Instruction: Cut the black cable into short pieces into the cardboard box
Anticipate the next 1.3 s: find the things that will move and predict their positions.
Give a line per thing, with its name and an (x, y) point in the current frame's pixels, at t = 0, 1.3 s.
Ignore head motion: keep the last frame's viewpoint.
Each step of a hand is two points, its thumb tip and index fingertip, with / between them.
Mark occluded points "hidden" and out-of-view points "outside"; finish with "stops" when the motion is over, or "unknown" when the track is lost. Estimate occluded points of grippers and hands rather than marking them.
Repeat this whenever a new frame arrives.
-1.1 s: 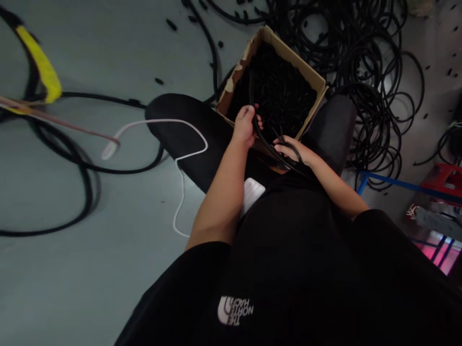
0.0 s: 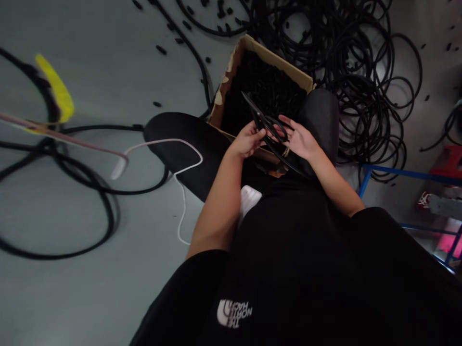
scissors with orange and black handles: (266, 123) (252, 107)
long black cable: (273, 152) (268, 144)
left hand: (269, 133)/(265, 129) (261, 111)/(252, 118)
right hand: (287, 120)/(278, 117) (309, 114)/(290, 116)

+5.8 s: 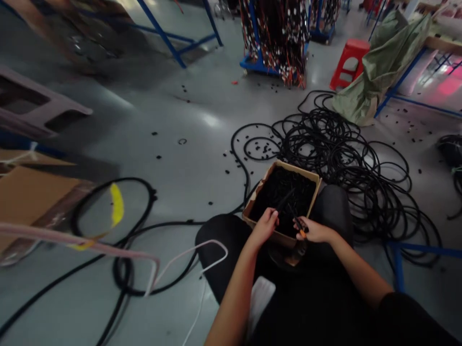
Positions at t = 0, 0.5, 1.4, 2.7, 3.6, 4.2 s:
scissors with orange and black handles: (298, 225) (296, 224) (293, 222) (290, 228) stops
long black cable: (278, 210) (277, 212) (281, 214) (276, 228) (278, 225) (277, 222)
left hand: (279, 209)/(277, 215) (275, 215)/(277, 210) (283, 213)/(281, 213) (281, 224)/(278, 232) (284, 223)/(275, 227) (284, 221)/(274, 224)

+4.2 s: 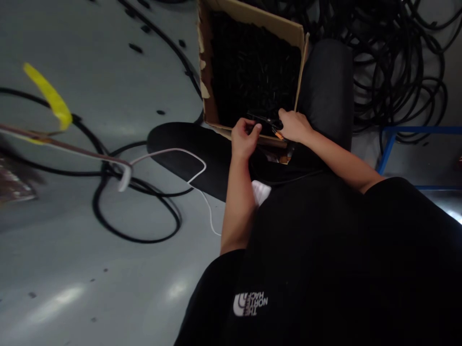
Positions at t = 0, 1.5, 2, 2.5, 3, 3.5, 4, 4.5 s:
left hand: (263, 121)/(253, 125) (261, 116)/(251, 127) (244, 104)/(246, 120) (258, 115)/(253, 125) (263, 115)/(254, 126) (259, 113)/(256, 122) (262, 114)/(252, 125) (264, 112)/(252, 123)
right hand: (278, 128)/(278, 121) (277, 134)/(277, 129) (280, 134)/(283, 133) (276, 134)/(280, 133) (274, 131)/(276, 131) (275, 132)/(278, 131) (279, 138)/(283, 138) (273, 134)/(278, 131)

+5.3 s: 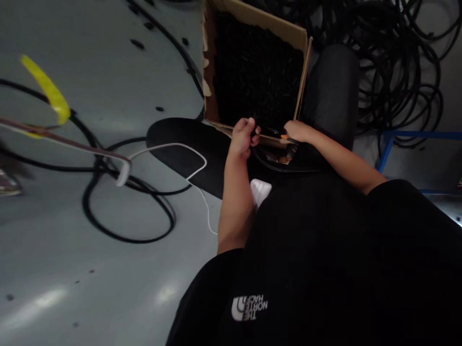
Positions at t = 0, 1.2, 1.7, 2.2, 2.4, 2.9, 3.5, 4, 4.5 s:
scissors with orange and black handles: (279, 133) (279, 126) (282, 122) (276, 116) (277, 120) (278, 126) (272, 120) (276, 122) (278, 125)
long black cable: (254, 127) (243, 116) (265, 120) (259, 118) (256, 117) (262, 121) (258, 120) (256, 119) hidden
left hand: (257, 109)/(249, 124) (242, 103)/(239, 114) (270, 118)/(259, 124) unknown
right hand: (282, 140)/(287, 139) (274, 137)/(277, 133) (282, 130)/(284, 128) (277, 125)/(282, 126) (280, 128)/(284, 128) (277, 134)/(280, 132) (272, 130)/(277, 129) (280, 130)/(283, 131) (279, 133)/(283, 132)

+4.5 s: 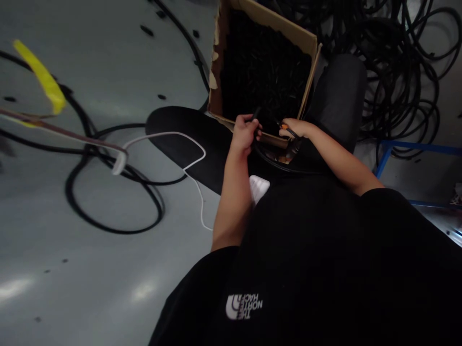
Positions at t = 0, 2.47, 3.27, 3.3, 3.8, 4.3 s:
scissors with orange and black handles: (281, 125) (286, 118) (283, 111) (283, 112) (281, 117) hidden
long black cable: hidden (247, 100) (259, 113) (259, 113) (259, 115) hidden
right hand: (281, 133)/(285, 133) (282, 129)/(286, 126) (277, 120)/(283, 120) (277, 119)/(283, 120) (281, 125)/(284, 128) unknown

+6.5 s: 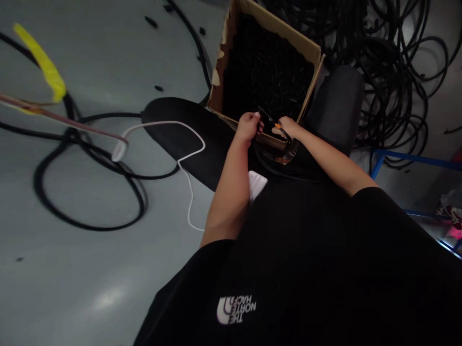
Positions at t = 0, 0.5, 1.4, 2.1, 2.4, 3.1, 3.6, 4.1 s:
scissors with orange and black handles: (274, 123) (314, 157) (279, 149) (302, 101) (298, 96) (291, 105) (288, 106) (291, 112)
long black cable: (258, 117) (244, 129) (231, 114) (263, 108) (259, 106) (262, 109) (261, 110) (257, 110)
left hand: (264, 104)/(258, 116) (206, 87)/(228, 100) (215, 93)/(230, 97) (264, 109)/(261, 119) (257, 109)/(257, 119) (261, 117)/(263, 111) (260, 119)/(261, 113) (258, 118)/(256, 114)
right hand: (274, 133)/(278, 131) (309, 175)/(311, 175) (275, 158)/(280, 156) (291, 109)/(296, 106) (287, 105)/(297, 105) (289, 116)/(295, 115) (286, 117)/(292, 116) (290, 126)/(293, 125)

